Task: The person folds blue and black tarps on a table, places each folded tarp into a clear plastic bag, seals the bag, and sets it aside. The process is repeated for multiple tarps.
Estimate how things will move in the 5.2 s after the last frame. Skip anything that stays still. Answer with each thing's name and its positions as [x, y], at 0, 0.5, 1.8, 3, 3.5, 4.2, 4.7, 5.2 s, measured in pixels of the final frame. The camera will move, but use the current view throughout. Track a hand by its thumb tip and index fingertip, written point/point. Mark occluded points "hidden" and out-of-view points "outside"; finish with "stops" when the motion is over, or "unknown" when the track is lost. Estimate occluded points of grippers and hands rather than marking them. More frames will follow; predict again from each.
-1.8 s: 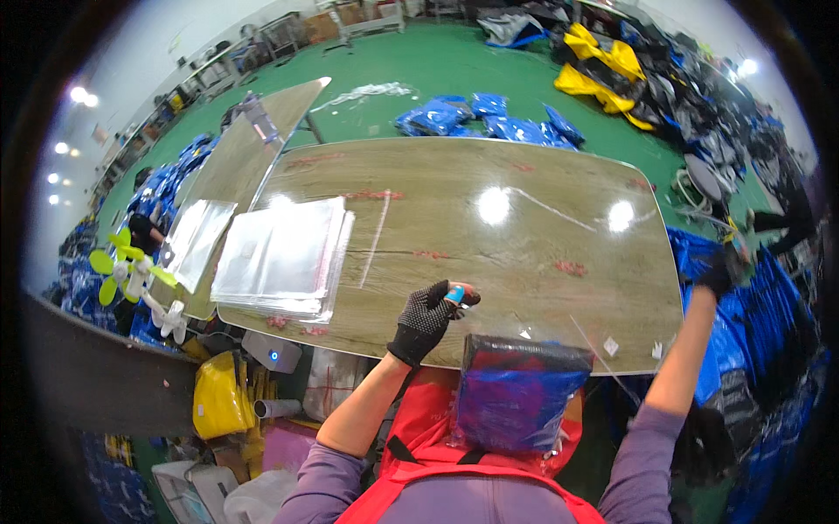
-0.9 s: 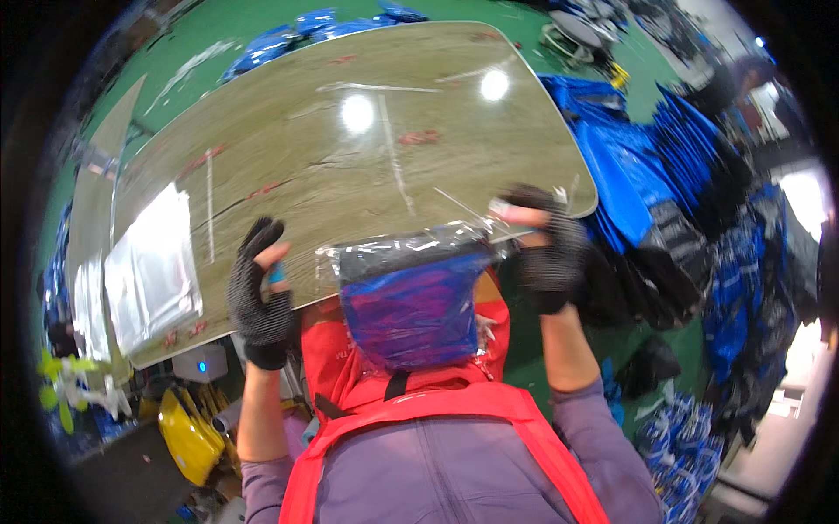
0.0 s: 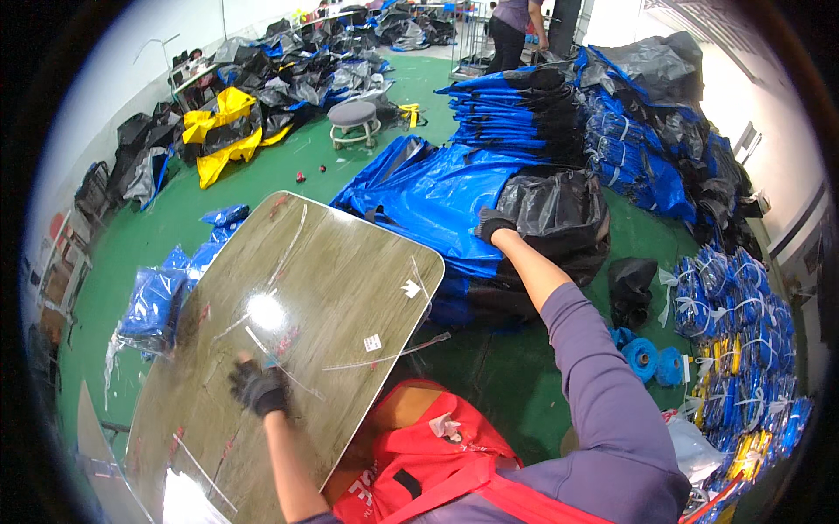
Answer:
blue and black tarp: [472, 203] [399, 289] [296, 409] [273, 377] [290, 401] [278, 422] [283, 403] [261, 393]
left hand: [276, 360]/[250, 352] [199, 363]/[227, 345] [192, 489]/[179, 492] [335, 329]/[300, 295] [267, 519]/[236, 520] [405, 475]/[400, 452] [177, 420]/[157, 426] [154, 444]/[145, 453]
right hand: [469, 224]/[476, 216] [470, 437]/[451, 433] [399, 230]/[405, 224] [404, 269]/[420, 267] [333, 307]/[319, 274] [313, 318]/[302, 290] [286, 298]/[276, 264] [315, 302]/[290, 289]

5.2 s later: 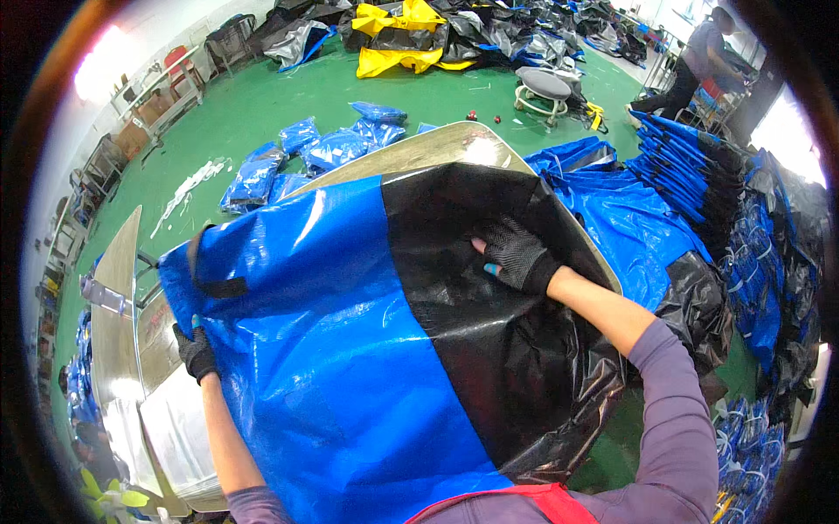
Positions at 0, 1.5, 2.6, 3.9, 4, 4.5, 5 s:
blue and black tarp: [387, 341] [440, 395] [400, 375] [446, 359] [449, 362] [426, 375] [430, 376]
left hand: [193, 315]/[175, 318] [395, 363]/[378, 323] [232, 503]/[228, 476] [481, 387]/[497, 344] [481, 399]/[500, 361] [337, 482]/[334, 447] [274, 460]/[252, 453]
right hand: [489, 266]/[470, 238] [506, 319]/[498, 266] [507, 306]/[498, 295] [534, 369]/[537, 349] [507, 321]/[511, 304] [459, 287]/[463, 270] [486, 278]/[500, 270]

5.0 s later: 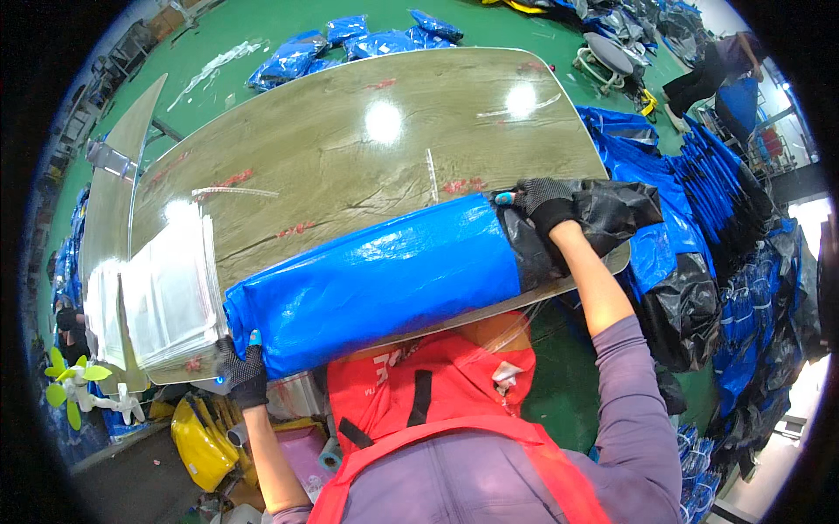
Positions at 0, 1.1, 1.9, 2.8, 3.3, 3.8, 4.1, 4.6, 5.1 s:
blue and black tarp: [426, 269] [450, 251] [404, 253] [376, 285] [479, 214] [456, 251] [453, 253] [460, 316] [446, 243]
left hand: [245, 329]/[224, 320] [535, 260]/[523, 207] [442, 282]/[430, 230] [248, 342]/[242, 330] [476, 308]/[476, 242] [485, 282]/[496, 235] [470, 271]/[477, 228] [434, 255]/[446, 233] [345, 291]/[342, 287]
right hand: [505, 193]/[520, 191] [627, 204]/[643, 198] [459, 271]/[460, 222] [369, 282]/[373, 242] [404, 310]/[401, 276] [401, 322]/[388, 288] [485, 293]/[486, 257] [502, 319]/[494, 289] [498, 259]/[489, 250]

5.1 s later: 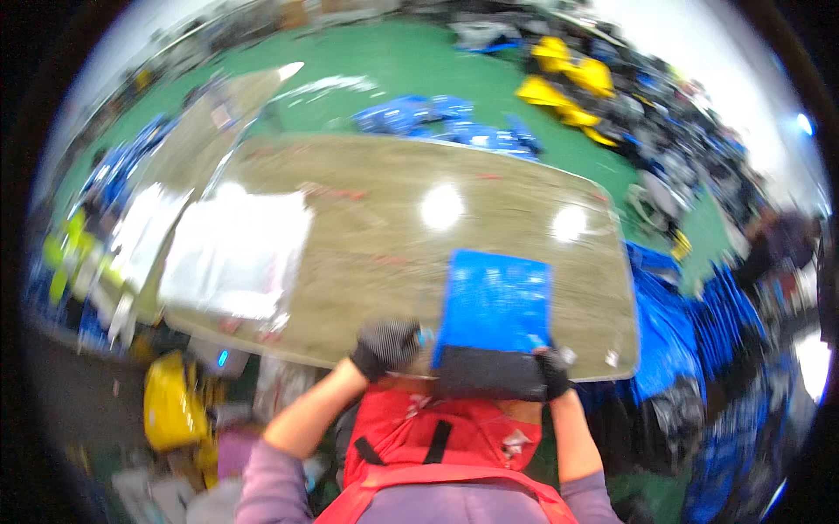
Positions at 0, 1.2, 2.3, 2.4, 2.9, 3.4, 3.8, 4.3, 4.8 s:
blue and black tarp: [494, 321] [512, 372] [426, 401] [426, 396] [422, 388] [457, 389] [471, 396] [457, 412] [469, 413]
clear plastic bag: [236, 255] [392, 296] [431, 280] [429, 276] [467, 304] [515, 335] [533, 342] [509, 356] [512, 378]
clear plastic bag: hidden [367, 287] [369, 257] stops
left hand: [409, 327]/[404, 324] [412, 318]/[407, 315] [394, 349]/[391, 325] [369, 338]/[359, 313] [384, 357]/[382, 333] [407, 402]/[406, 375] [439, 430]/[440, 388] [416, 399]/[417, 371] [424, 430]/[424, 391]
right hand: [534, 343]/[526, 336] [552, 369]/[543, 352] [465, 328]/[464, 332] [462, 326]/[464, 329] [475, 391]/[468, 384] [485, 441]/[478, 415] [497, 454]/[493, 415] [494, 462]/[489, 431] [507, 439]/[501, 411]

